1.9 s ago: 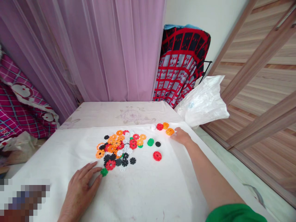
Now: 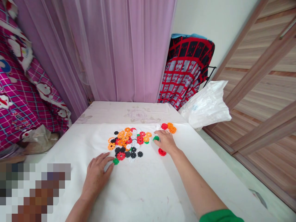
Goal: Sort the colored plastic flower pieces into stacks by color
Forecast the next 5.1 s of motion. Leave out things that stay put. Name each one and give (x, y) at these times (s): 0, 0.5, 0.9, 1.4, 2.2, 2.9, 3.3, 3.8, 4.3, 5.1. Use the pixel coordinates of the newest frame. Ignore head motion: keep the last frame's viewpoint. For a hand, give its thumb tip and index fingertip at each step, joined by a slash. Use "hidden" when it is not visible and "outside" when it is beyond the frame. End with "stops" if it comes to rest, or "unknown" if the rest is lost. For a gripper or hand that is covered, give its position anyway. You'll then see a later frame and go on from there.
small green flower piece: (147, 142) (146, 142) (148, 146) (158, 136) (157, 138) stops
large red flower piece: (140, 140) (140, 140) (140, 140) (140, 140) (140, 140) (144, 146) (144, 153) (145, 152) (143, 147) (167, 149)
right hand: (156, 140)/(154, 134) (147, 143)/(146, 143) (149, 147)/(148, 145) (158, 138)/(158, 130) (145, 138)/(140, 135) (144, 147)/(144, 145) (149, 148)/(146, 143) (146, 155)/(147, 151) (143, 150)/(143, 147) (167, 150)/(167, 146)

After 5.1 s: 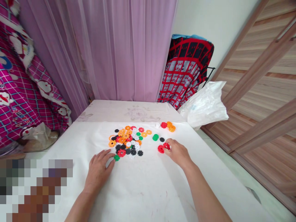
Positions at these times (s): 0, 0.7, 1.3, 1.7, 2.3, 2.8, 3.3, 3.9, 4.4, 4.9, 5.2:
large red flower piece: (166, 146) (161, 149) (162, 149) (162, 149) (162, 149) (162, 149) (162, 149) (162, 149) hidden hidden hidden
large red flower piece: (122, 153) (122, 153) (122, 153) (122, 153) (119, 153) (121, 153) (123, 152) (165, 148) (162, 149) stops
right hand: (167, 148)/(166, 144) (160, 151)/(160, 142) (136, 152)/(136, 152) (121, 155)/(124, 152) (119, 157)/(121, 151) (120, 157)/(121, 151) (124, 154)/(125, 151) (165, 150)/(165, 146) (173, 152)/(168, 154) (172, 152)/(167, 154) (152, 154)/(148, 149)

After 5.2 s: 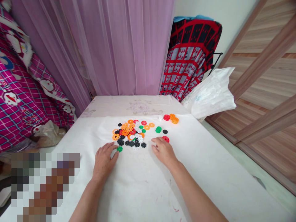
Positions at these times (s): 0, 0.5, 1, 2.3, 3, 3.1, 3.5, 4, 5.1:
small black flower piece: (144, 145) (144, 145) (167, 129) (165, 132) stops
pile of mixed flower pieces: (130, 133) (130, 133) (130, 133) (130, 133) (134, 136) (134, 135) (138, 137) (134, 138) (134, 138)
left hand: (117, 151)/(118, 147) (116, 151)/(118, 148) (116, 152)/(118, 148) (119, 152)/(120, 143) (132, 145)/(130, 135) (129, 136)/(125, 129) (138, 146)/(137, 135) (124, 149)/(115, 141) (112, 151)/(116, 150)
right hand: (155, 145)/(151, 141) (145, 146)/(146, 144) (166, 130)/(167, 131) (132, 151)/(128, 144) (151, 148)/(146, 146) (152, 147)/(148, 145) (153, 147)/(148, 146) (152, 147)/(148, 147) (132, 162)/(132, 158)

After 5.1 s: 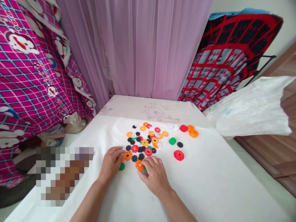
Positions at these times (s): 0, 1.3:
left hand: (122, 153)/(125, 153) (129, 159)/(130, 152)

